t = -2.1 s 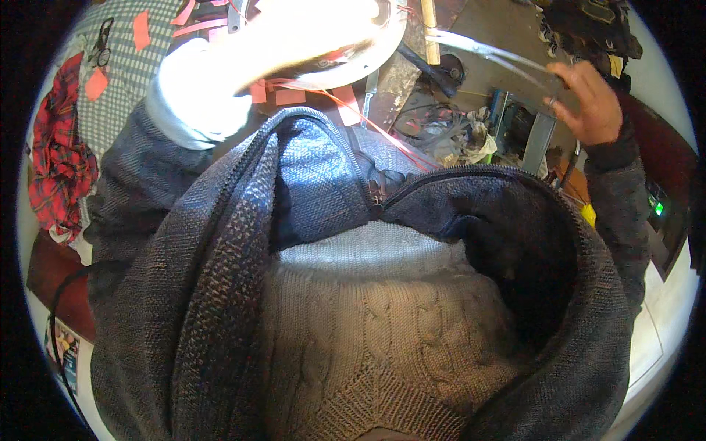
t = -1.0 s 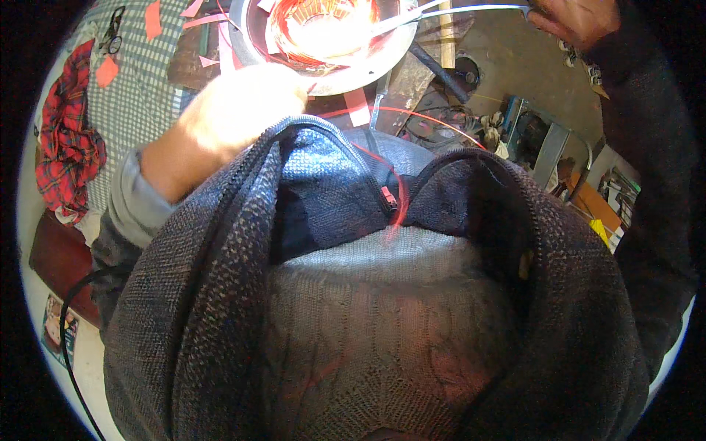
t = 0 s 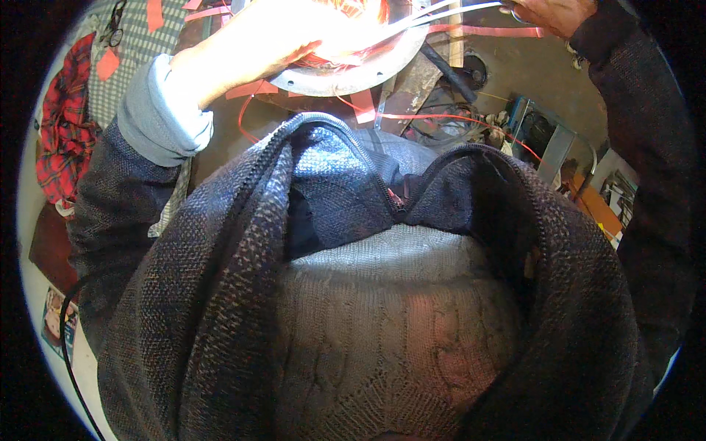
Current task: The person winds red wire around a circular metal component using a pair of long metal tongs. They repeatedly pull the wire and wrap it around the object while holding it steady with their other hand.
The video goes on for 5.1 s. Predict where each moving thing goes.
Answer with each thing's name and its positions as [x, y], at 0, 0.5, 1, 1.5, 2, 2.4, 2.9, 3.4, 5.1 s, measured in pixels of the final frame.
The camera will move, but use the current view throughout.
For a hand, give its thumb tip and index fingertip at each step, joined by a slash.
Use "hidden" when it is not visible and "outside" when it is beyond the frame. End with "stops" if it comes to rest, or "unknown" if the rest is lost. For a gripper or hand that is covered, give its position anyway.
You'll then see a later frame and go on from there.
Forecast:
long metal scissors: [425, 15] [418, 25] [414, 48] [398, 70] [387, 86] [353, 60] [330, 60] [501, 51] outside
left hand: [355, 36]/[377, 32] [346, 38]/[367, 31] [336, 48]/[366, 38] [315, 48]/[359, 36] [304, 51]/[358, 39] [299, 57]/[355, 45] [315, 48]/[355, 40] outside [382, 17]/[395, 1]
right hand: [514, 7]/outside [499, 12]/[498, 3] [491, 69]/[491, 52] [471, 112]/[474, 92] [431, 138]/[442, 120] [382, 91]/[396, 74] [331, 100]/[350, 82] [573, 121]/[572, 88] outside

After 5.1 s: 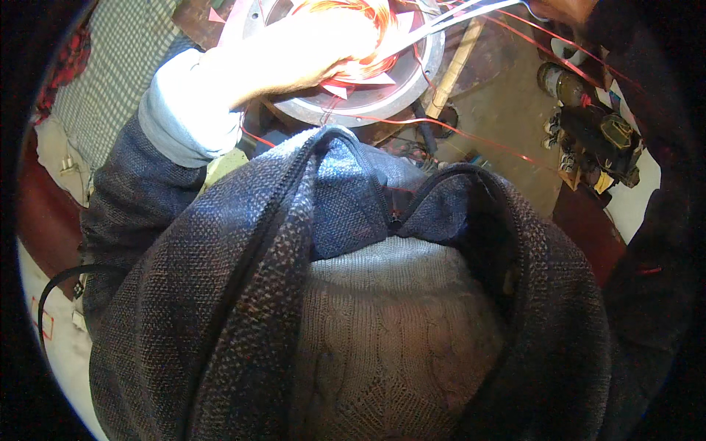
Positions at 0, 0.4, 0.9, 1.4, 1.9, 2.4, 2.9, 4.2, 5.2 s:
long metal scissors: [436, 25] [432, 33] [439, 50] [421, 58] [396, 65] [435, 110] [463, 177] [426, 20] [487, 80]
left hand: [357, 54]/[379, 41] [389, 32]/[401, 45] [378, 46]/[398, 46] [372, 56]/[389, 57] [369, 61]/[386, 61] [362, 67]/[373, 60] [368, 52]/[384, 43] [333, 87]/[349, 57] [341, 127]/[357, 72]
right hand: [527, 9]/outside [530, 21]/[525, 1] [528, 69]/[529, 48] [504, 88]/[509, 59] [451, 106]/[461, 77] [481, 196]/[524, 171] [470, 243]/[496, 227] [408, 46]/[432, 37] [434, 100]/[452, 91]

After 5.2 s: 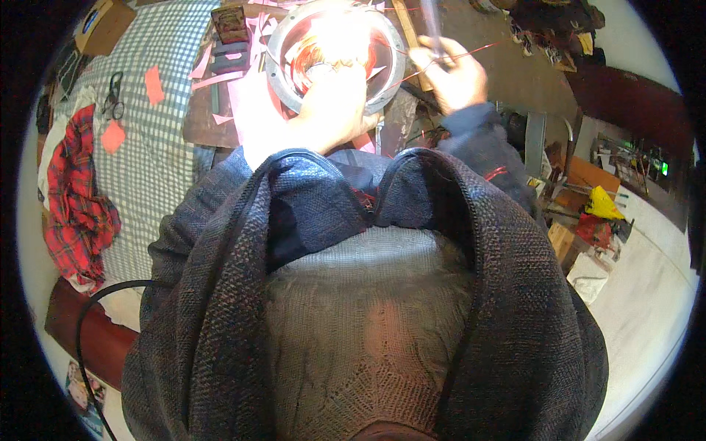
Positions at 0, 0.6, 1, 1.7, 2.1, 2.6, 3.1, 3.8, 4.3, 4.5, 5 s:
long metal scissors: [432, 22] [495, 136] [492, 125] [478, 109] [445, 64] [384, 39] [350, 18] [507, 106] [531, 128] [523, 133] [428, 73]
round metal motor stator with red wire windings: [334, 57] [334, 57] [334, 57] [333, 62] [330, 68] [331, 66] [329, 66] [349, 65] stops
left hand: [376, 116]/[360, 75] [368, 124]/[349, 71] [362, 118]/[352, 61] outside [330, 7]/[335, 2] [326, 3]/[331, 3] [297, 8]/[306, 14] [353, 39]/[363, 14] [347, 45]/[348, 24] [369, 43]/[373, 18] outside
right hand: [417, 57]/[422, 46] [472, 148]/[463, 144] [479, 155]/[463, 143] [423, 113]/[432, 107] [379, 76]/[408, 73] [384, 70]/[401, 63] [382, 48]/[392, 40] [490, 128]/[476, 126] [497, 152]/[495, 144] [496, 148]/[496, 137] [449, 143]/[458, 102]

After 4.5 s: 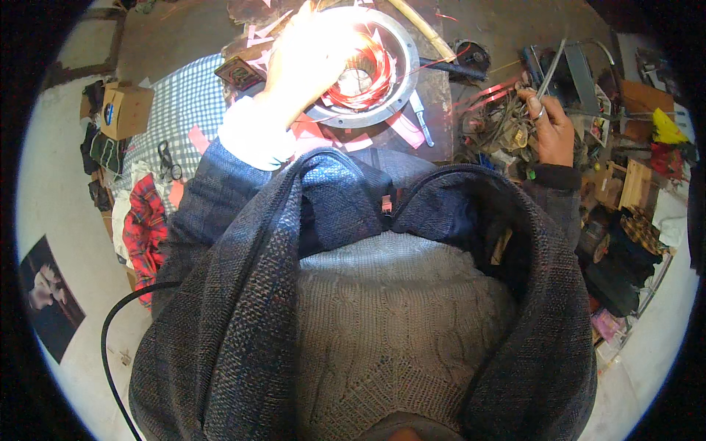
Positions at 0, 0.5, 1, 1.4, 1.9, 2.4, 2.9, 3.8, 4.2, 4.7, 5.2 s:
long metal scissors: [549, 75] [423, 50] [406, 66] [398, 66] [401, 68] [397, 62] [395, 46] [361, 23] [339, 41] [318, 61] [313, 58]
left hand: [352, 48]/[343, 24] outside [360, 32]/[363, 5] [354, 34]/[357, 11] [356, 36]/[370, 23] [343, 25]/[351, 19] [376, 21]/[393, 19] outside [359, 37]/[371, 27] [351, 61]/[355, 42] [349, 63]/[352, 39]
right hand: [527, 101]/[525, 89] [475, 113]/[466, 68] [454, 104]/[426, 65] [439, 110]/[420, 67] [438, 108]/[421, 70] [433, 97]/[415, 61] [431, 65]/[404, 37] [424, 37]/[423, 32] [388, 67]/[388, 40] [370, 88]/[370, 53] [367, 85]/[362, 47]

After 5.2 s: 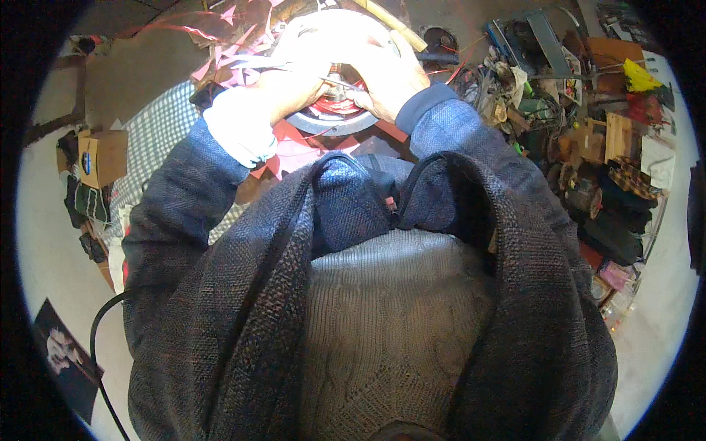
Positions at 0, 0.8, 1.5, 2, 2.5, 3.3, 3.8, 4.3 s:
long metal scissors: [292, 68] [300, 44] [455, 46] [318, 32] [324, 42] [361, 106] [362, 107] [372, 105]
left hand: [328, 68]/[328, 44] [342, 69]/[342, 40] [344, 56]/[347, 35] [380, 54]/[401, 40] [368, 54]/[406, 42] [383, 44]/[410, 43] [376, 47]/[412, 43] [379, 48]/[417, 42]
right hand: [351, 88]/[341, 50] [344, 76]/[342, 44] [415, 84]/[432, 57] [338, 82]/[357, 41] [338, 82]/[355, 54] [343, 162]/[379, 117] [346, 158]/[378, 120] [364, 153]/[387, 112]

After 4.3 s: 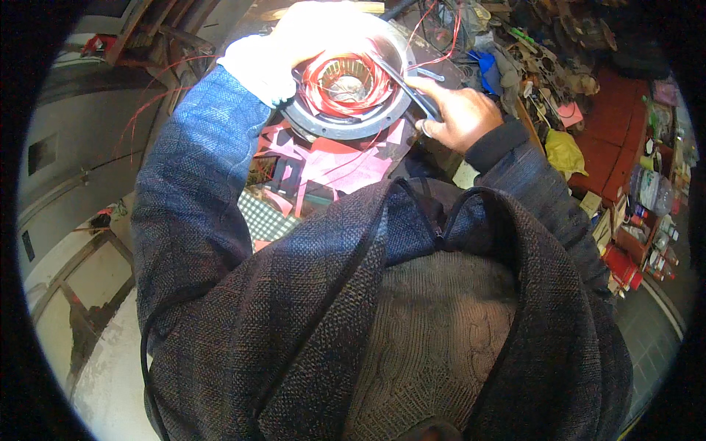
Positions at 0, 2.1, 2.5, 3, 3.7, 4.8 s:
long metal scissors: [397, 79] outside [293, 43] [288, 27] [289, 63] [337, 24]
left hand: [369, 30]/[389, 4] [281, 96]/[259, 84] [292, 119]/[281, 126] [355, 151]/[342, 148] [395, 81]/[349, 88] [331, 97]/[324, 94]
right hand: [422, 123]/[413, 77] [400, 39]/[396, 43] [316, 75]/[313, 72] [312, 48]/[311, 47] [322, 75]/[333, 79] [432, 16]/[421, 19]

